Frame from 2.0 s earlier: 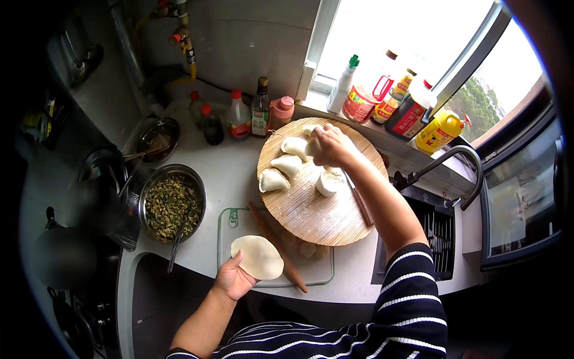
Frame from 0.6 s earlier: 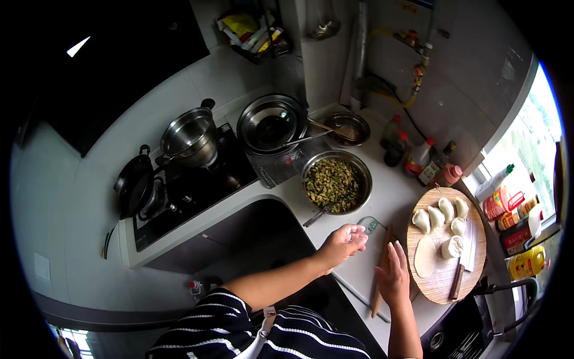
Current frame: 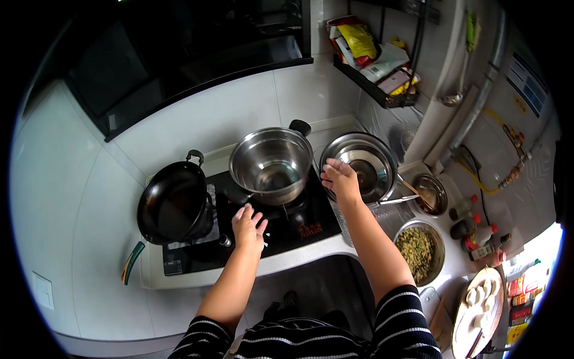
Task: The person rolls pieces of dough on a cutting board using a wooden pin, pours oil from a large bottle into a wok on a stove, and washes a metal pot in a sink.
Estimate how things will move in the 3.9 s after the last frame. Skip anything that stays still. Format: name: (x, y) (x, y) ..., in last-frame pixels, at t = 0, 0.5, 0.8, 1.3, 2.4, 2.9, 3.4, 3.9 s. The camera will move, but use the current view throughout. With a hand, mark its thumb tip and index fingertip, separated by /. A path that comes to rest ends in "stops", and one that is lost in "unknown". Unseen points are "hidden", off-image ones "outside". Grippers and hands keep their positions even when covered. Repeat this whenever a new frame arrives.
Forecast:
steel pot with black handles: (271, 165) (273, 164) (276, 158) (413, 350) hidden hidden outside outside
left hand: (249, 204)/(247, 206) (240, 193)/(238, 197) (225, 201)/(225, 198) (302, 319)/(312, 289) outside outside outside outside
right hand: (328, 167)/(328, 161) (310, 130)/(308, 131) (338, 123)/(335, 121) (472, 358)/(480, 345) unknown

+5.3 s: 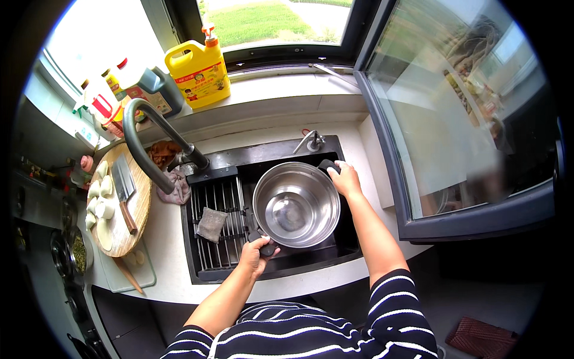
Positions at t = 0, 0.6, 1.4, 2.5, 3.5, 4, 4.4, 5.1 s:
wooden rolling pin: (127, 274) (127, 274) (127, 274) (127, 274) (126, 270) (149, 293) (132, 275) (129, 266)
small dough piece: hidden hidden hidden (121, 251) (121, 251) (121, 253) (122, 265) (120, 257)
left hand: (266, 238)/(268, 236) (271, 233)/(271, 230) (281, 229)/(277, 235) (142, 323)/(148, 313) (112, 272)/(111, 268) (128, 256)/(129, 250) (138, 277)/(132, 260) (135, 264)/(133, 257)
right hand: (330, 169)/(338, 163) (326, 156)/(331, 153) (329, 140)/(325, 135) (165, 319)/(169, 324) (145, 288)/(142, 273) (164, 320)/(163, 311) (148, 300)/(146, 289) (142, 289)/(141, 279)

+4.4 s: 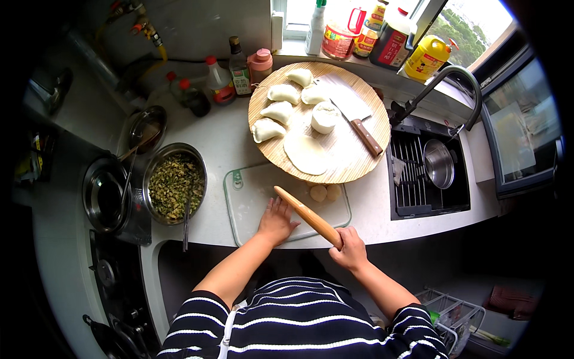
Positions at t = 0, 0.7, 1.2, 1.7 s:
wooden rolling pin: (309, 217) (305, 204) (306, 196) (304, 194)
small dough piece: (281, 205) (274, 195) (270, 193) (253, 196)
left hand: (297, 222)/(289, 200) (292, 206)/(287, 197) (272, 207)/(269, 192) (258, 212)/(255, 194)
right hand: (336, 247)/(337, 232) (330, 234)/(331, 219) (311, 215)/(315, 198) (266, 216)/(268, 190)

